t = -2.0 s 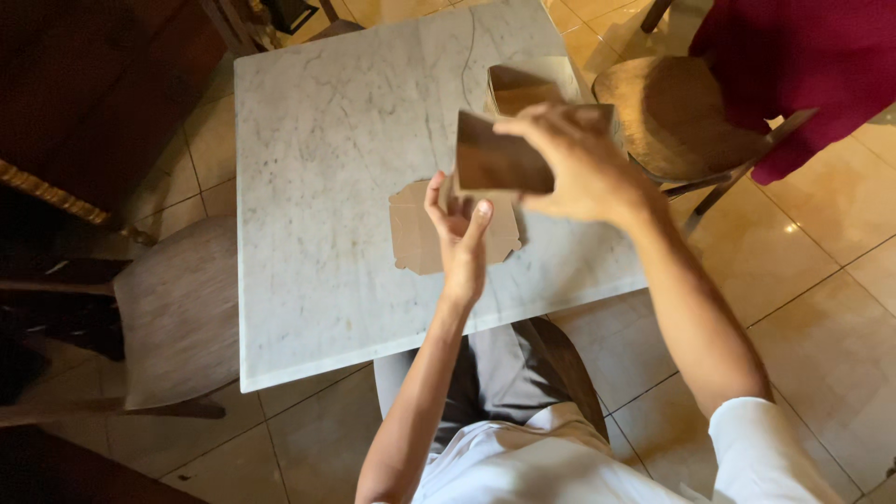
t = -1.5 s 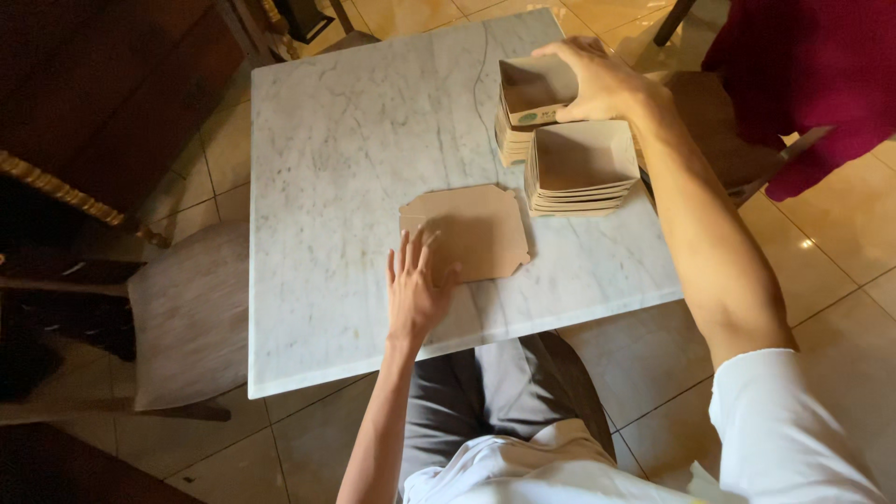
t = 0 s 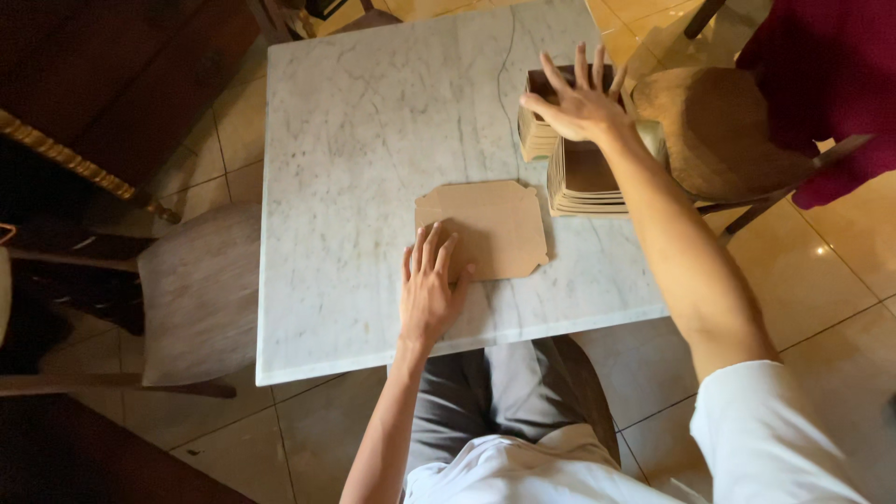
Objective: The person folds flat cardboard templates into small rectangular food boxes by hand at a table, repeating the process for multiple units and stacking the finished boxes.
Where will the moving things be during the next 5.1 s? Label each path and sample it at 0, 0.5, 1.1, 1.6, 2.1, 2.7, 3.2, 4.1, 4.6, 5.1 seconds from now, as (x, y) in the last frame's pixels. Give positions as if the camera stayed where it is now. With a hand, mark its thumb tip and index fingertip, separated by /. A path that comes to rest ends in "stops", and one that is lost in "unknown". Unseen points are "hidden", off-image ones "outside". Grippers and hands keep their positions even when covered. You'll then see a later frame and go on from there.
flat brown cardboard box template: (482, 231) (477, 235) (476, 226) (476, 227) (478, 228) (480, 227) (468, 235) (474, 240) (469, 225) (467, 219)
left hand: (470, 266)/(455, 237) (465, 294)/(467, 264) (461, 249)/(458, 241) (445, 259)/(447, 250) (446, 259)/(449, 248) (446, 259)/(449, 247) (478, 284)/(482, 275) (440, 304)/(434, 289) (457, 265)/(440, 244) (461, 266)/(454, 250)
right hand: (521, 93)/(543, 51) (494, 287)/(491, 260) (488, 246)/(490, 241) (485, 237)/(489, 229) (459, 290)/(461, 261) (525, 269)/(536, 230) (498, 284)/(501, 289) (491, 292)/(492, 280) (488, 256)/(496, 248) (474, 291)/(465, 266)

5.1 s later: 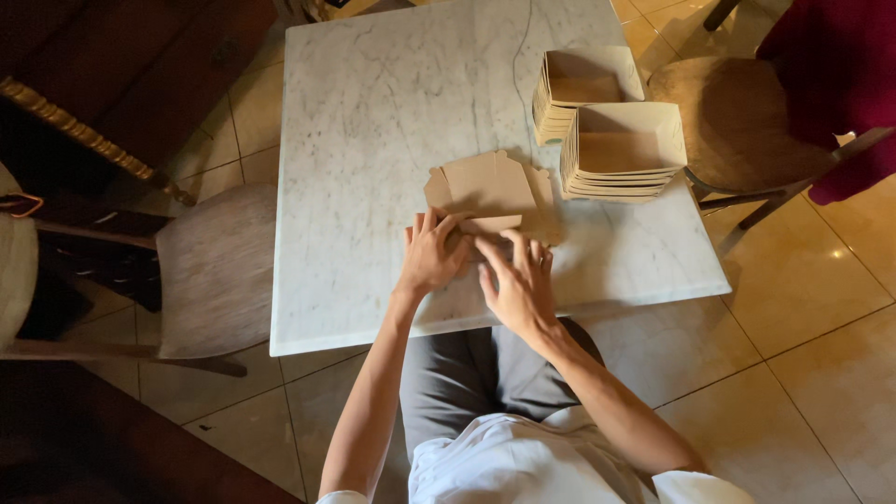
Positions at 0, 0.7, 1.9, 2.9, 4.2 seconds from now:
flat brown cardboard box template: (480, 196) (474, 201) (477, 201) (485, 223) (438, 213)
left hand: (473, 242)/(466, 227) (467, 242)/(451, 241) (467, 243)/(452, 241) (459, 260)/(456, 261) (460, 253)/(471, 250)
right hand: (486, 267)/(478, 242) (479, 272)/(470, 257) (531, 267)/(516, 229) (514, 277)/(509, 249) (484, 223)/(490, 222)

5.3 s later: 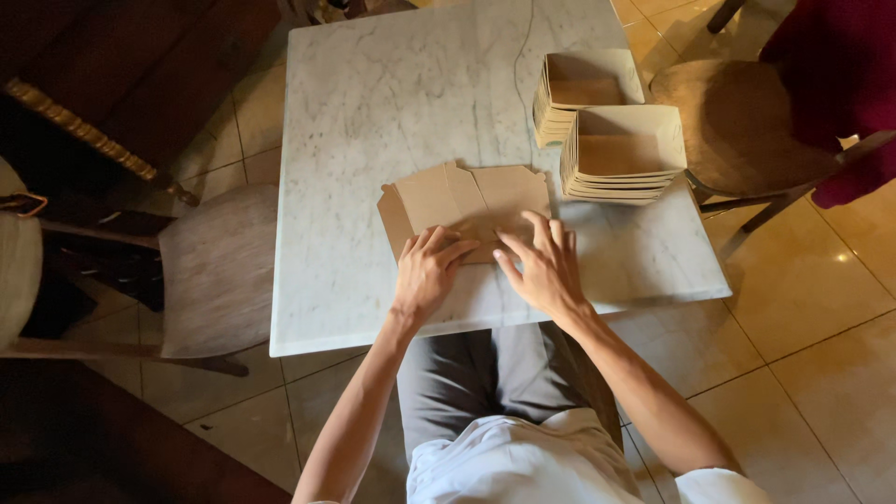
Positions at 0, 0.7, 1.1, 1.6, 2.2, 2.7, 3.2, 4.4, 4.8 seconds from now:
flat brown cardboard box template: (438, 213) (494, 209) (490, 209) (490, 208) (491, 208) (494, 204) (494, 205) (484, 212) (479, 207)
left hand: (465, 254)/(474, 250) (437, 273)/(442, 239) (442, 270)/(441, 241) (442, 223)/(433, 226) (437, 244)/(428, 216) (455, 251)/(458, 206) (482, 246)/(483, 245) (452, 248)/(441, 246) (461, 244)/(449, 227)
right hand: (498, 254)/(503, 241) (501, 266)/(515, 255) (468, 268)/(463, 237) (464, 265)/(459, 246) (464, 268)/(454, 250) (473, 272)/(454, 234) (541, 264)/(524, 241) (498, 240)/(499, 232) (495, 229)/(485, 202)

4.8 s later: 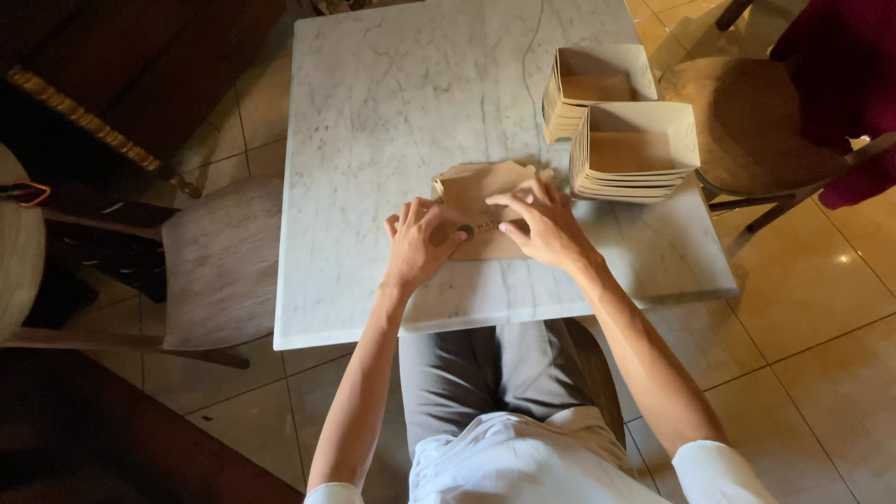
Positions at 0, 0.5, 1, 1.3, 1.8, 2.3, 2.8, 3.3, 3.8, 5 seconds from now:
left hand: (468, 242)/(456, 224) (453, 245)/(460, 230) (455, 247)/(461, 231) (456, 247)/(462, 230) (477, 256)/(479, 229) (462, 249)/(455, 256) (434, 265)/(449, 260) (469, 239)/(469, 236) (471, 245)/(470, 238) (461, 273)/(456, 232)
right hand: (502, 227)/(493, 199) (464, 270)/(457, 250) (540, 248)/(530, 231) (534, 249)/(531, 231) (519, 250)/(528, 248) (492, 284)/(494, 247) (502, 255)/(502, 246) (496, 225)/(499, 221) (480, 263)/(483, 251) (498, 260)/(492, 253)

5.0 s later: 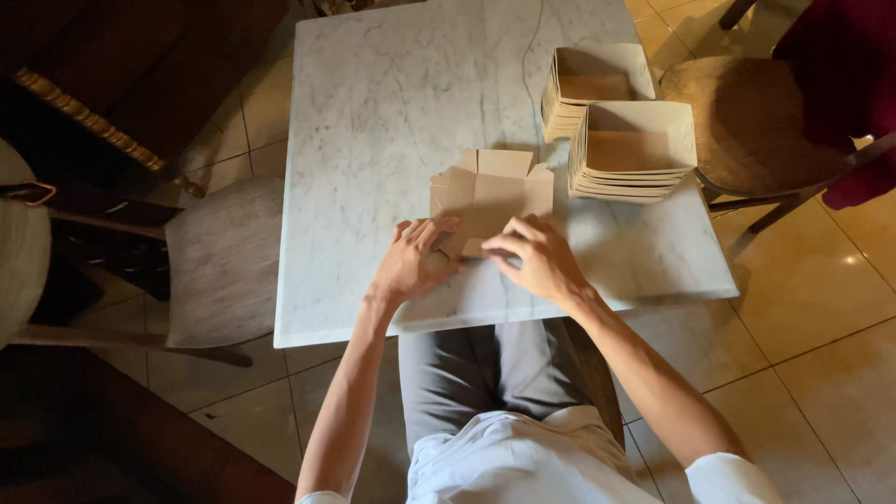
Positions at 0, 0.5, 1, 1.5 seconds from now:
left hand: (459, 271)/(454, 230) (456, 228)/(448, 224) (451, 220)/(444, 209) (447, 236)/(452, 228)
right hand: (496, 257)/(490, 251) (493, 263)/(485, 253) (489, 265)/(470, 244) (478, 264)/(463, 247)

